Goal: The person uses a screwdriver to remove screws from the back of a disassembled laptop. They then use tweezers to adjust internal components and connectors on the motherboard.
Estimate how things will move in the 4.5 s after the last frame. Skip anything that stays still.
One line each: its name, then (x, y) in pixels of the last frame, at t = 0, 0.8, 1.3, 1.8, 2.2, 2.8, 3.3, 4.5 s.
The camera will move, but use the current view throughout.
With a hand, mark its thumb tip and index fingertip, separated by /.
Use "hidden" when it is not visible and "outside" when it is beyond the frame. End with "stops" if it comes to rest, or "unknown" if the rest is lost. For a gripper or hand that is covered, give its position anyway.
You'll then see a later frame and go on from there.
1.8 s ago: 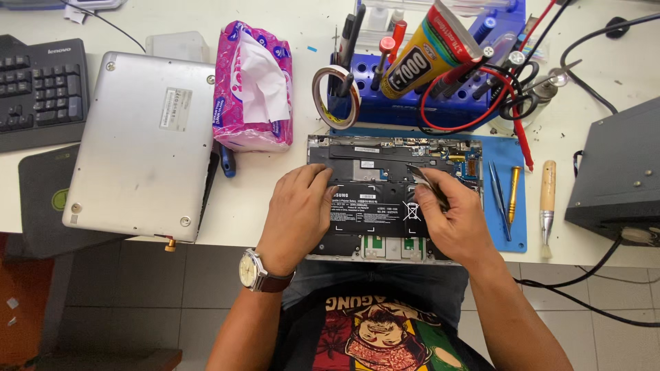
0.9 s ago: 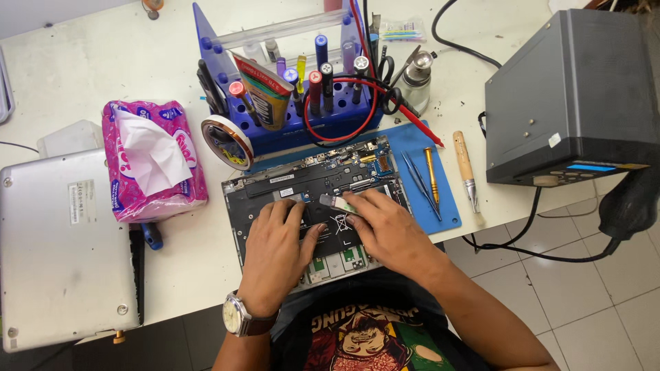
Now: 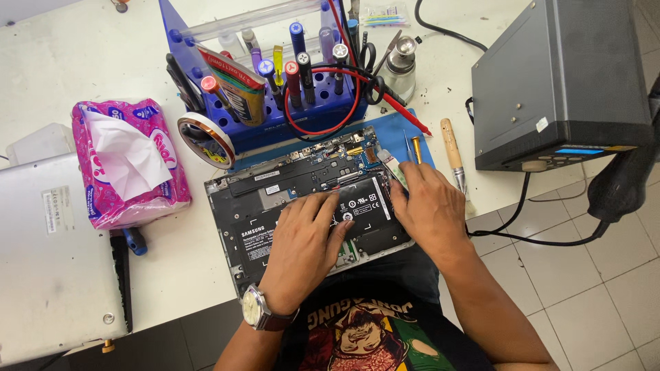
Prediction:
M.2 SSD stick with white label: (393, 168) (397, 165) (408, 182) stops
blue metal tweezers: (407, 151) (407, 151) (418, 147) (411, 150) (400, 159) (383, 165) stops
left hand: (351, 221)/(339, 195) (356, 231)/(343, 202) (357, 232)/(345, 202) (377, 220)/(365, 192) (373, 213)/(362, 189) (390, 218)/(374, 178) (391, 214)/(373, 174) (391, 214)/(371, 171)
right hand: (394, 185)/(401, 170) (395, 176)/(405, 173) (406, 153)/(420, 145) (406, 157)/(414, 154) (407, 168)/(388, 151) (391, 164)/(386, 165) (389, 159)/(384, 160) (388, 163)/(389, 159)

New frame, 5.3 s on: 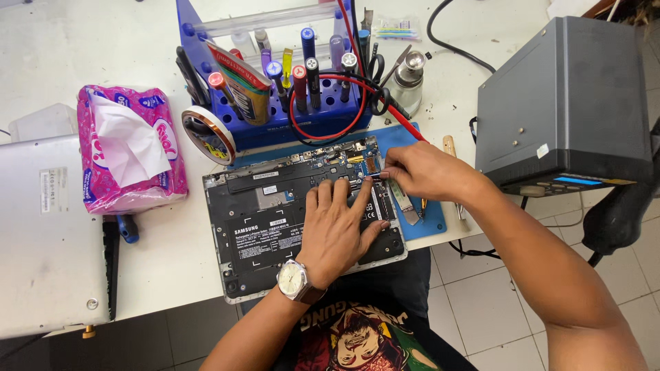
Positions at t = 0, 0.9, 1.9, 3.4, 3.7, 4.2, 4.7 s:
blue metal tweezers: (378, 175) (387, 168) (462, 187) (424, 204) (412, 195) (346, 198) (306, 210)
left hand: (386, 226)/(370, 181) (385, 226)/(373, 181) (389, 201)/(383, 188) (369, 193)/(380, 186) (331, 205)/(337, 192) (349, 230)/(349, 212) (279, 213)/(281, 192)
right hand: (388, 169)/(392, 176) (391, 170)/(391, 177) (414, 170)/(417, 179) (410, 186)/(408, 177) (403, 182)/(407, 166) (380, 188)/(379, 171) (369, 195)/(370, 173)

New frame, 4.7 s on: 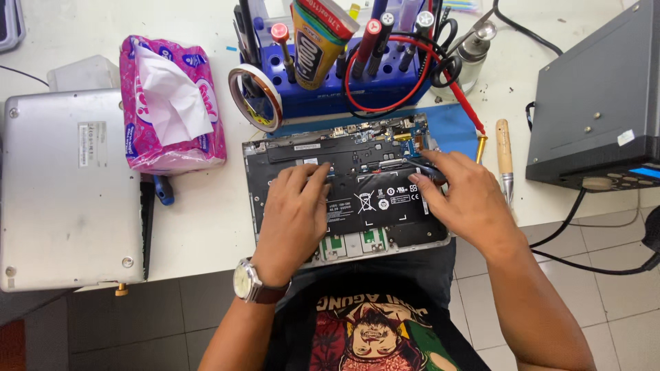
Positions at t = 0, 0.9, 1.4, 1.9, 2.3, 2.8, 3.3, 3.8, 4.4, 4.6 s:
blue metal tweezers: (424, 168) (366, 181) (426, 173) (465, 175) (463, 141) stops
gold precision screwdriver: (481, 150) (481, 150) (481, 150) (488, 148) (483, 153) (495, 163) (479, 154) (461, 157) (450, 161) (453, 162)
left hand: (325, 187)/(328, 166) (334, 215)/(314, 183) (352, 220)/(330, 181) (408, 227)/(400, 188) (407, 226)/(398, 190) (413, 222)/(401, 186) (424, 219)/(416, 179) stops
right hand: (419, 176)/(421, 154) (363, 197)/(365, 167) (411, 174)/(415, 158) (465, 155)/(476, 150) (472, 165)/(481, 143) (489, 163)/(493, 141) (462, 161)/(484, 118) (444, 170)/(448, 137) (430, 171)/(429, 155) (432, 168)/(438, 149)

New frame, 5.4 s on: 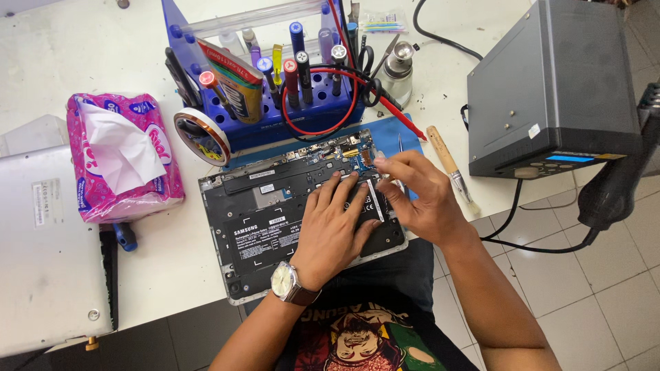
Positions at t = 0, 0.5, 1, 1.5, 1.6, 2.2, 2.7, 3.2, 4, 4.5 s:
gold precision screwdriver: (384, 173) (391, 169) (382, 170) (394, 172) (389, 174) (398, 167) (393, 169) (398, 165) (416, 161) (436, 157)
left hand: (378, 224)/(366, 187) (381, 223)/(369, 188) (378, 221)/(367, 186) (379, 223)/(367, 187) (379, 224)/(368, 187) (379, 223)/(367, 187) (379, 224)/(367, 188) (380, 224)/(368, 188) (374, 210)/(365, 178) (386, 193)/(383, 192)
right hand: (378, 182)/(374, 159) (386, 180)/(377, 157) (382, 182)/(378, 163) (389, 180)/(389, 153) (384, 185)/(387, 158) (387, 178)/(398, 142) (384, 180)/(390, 145) (387, 177)/(398, 141) (406, 169)/(431, 127) (427, 163)/(455, 121)

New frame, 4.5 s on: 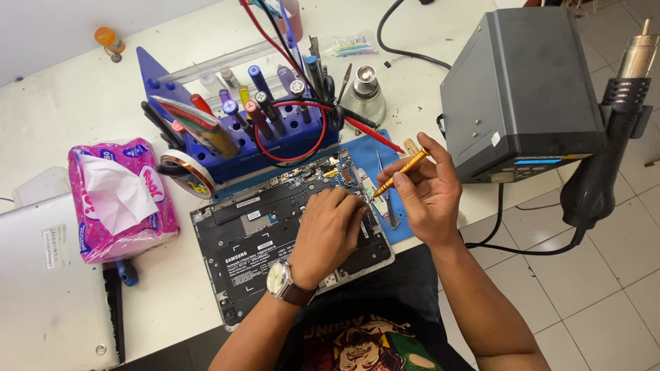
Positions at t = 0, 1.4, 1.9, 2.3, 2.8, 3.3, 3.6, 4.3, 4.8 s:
gold precision screwdriver: (400, 173) (355, 183) (289, 193) (291, 195) (290, 197) (277, 206) (276, 210) (260, 211) (263, 208)
left hand: (364, 210)/(362, 209) (308, 242)/(294, 219) (304, 248)/(282, 223) stops
right hand: (397, 178)/(418, 135) (348, 189)/(363, 150) (286, 199)/(283, 167) (289, 200)/(286, 170) (285, 205)/(281, 179) (272, 209)/(265, 191) (271, 214)/(259, 204) (259, 217)/(239, 200) (264, 213)/(244, 198)

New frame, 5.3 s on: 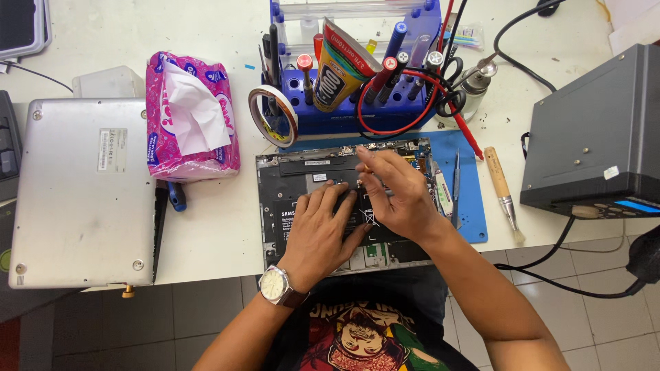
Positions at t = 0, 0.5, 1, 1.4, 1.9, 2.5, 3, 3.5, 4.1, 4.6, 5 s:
right hand: (362, 175)/(353, 150) (359, 180)/(352, 155) (359, 177)/(349, 152) (359, 179)/(351, 155) (363, 180)/(353, 154) (365, 184)/(363, 155) (364, 185)/(364, 157) (363, 185)/(364, 164) (363, 178)/(365, 157) (362, 184)/(355, 159) (362, 183)/(362, 147)

